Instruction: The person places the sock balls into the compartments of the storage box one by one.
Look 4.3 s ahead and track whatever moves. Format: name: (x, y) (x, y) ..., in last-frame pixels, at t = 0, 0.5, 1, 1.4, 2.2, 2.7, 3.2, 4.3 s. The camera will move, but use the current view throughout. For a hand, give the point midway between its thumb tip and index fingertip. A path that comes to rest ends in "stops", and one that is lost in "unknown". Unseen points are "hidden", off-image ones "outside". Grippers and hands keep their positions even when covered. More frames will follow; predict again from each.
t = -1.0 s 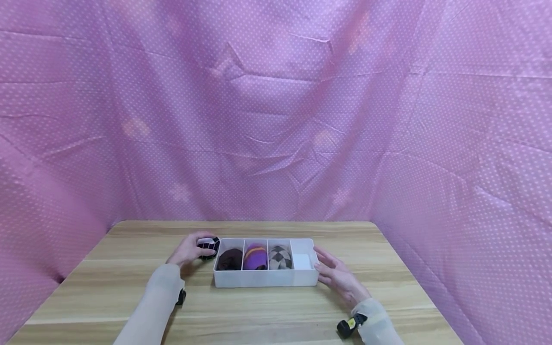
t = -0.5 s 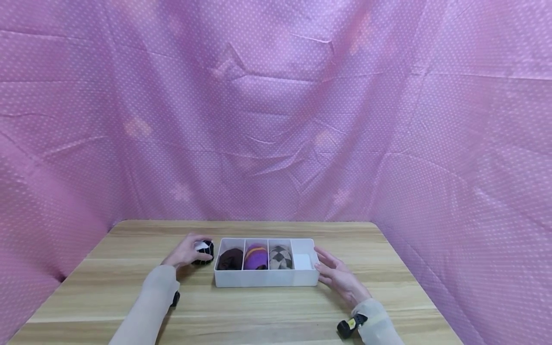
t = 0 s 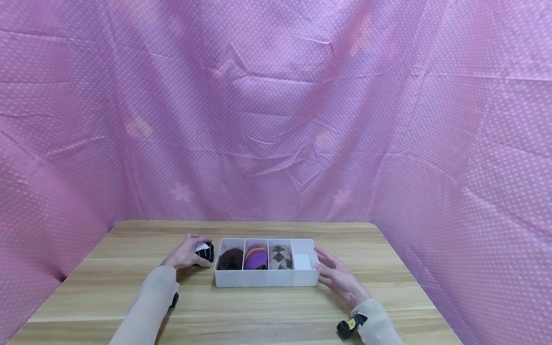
black and white checked sock ball: (204, 252) (204, 254) (200, 242) (207, 236) (236, 234) (255, 238) (271, 243) (296, 246)
left hand: (208, 252) (208, 251) (204, 238) (210, 231) (240, 231) (258, 235) (274, 240) (299, 243)

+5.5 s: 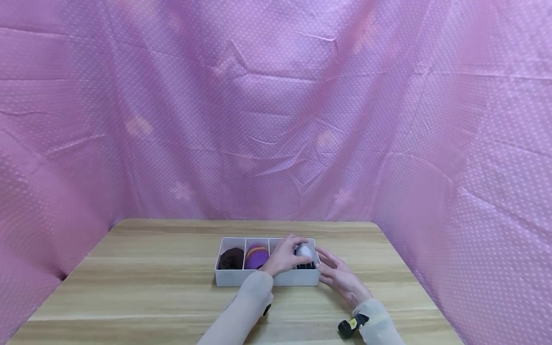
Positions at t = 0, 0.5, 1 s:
left hand: (307, 249) (303, 249) (295, 249)

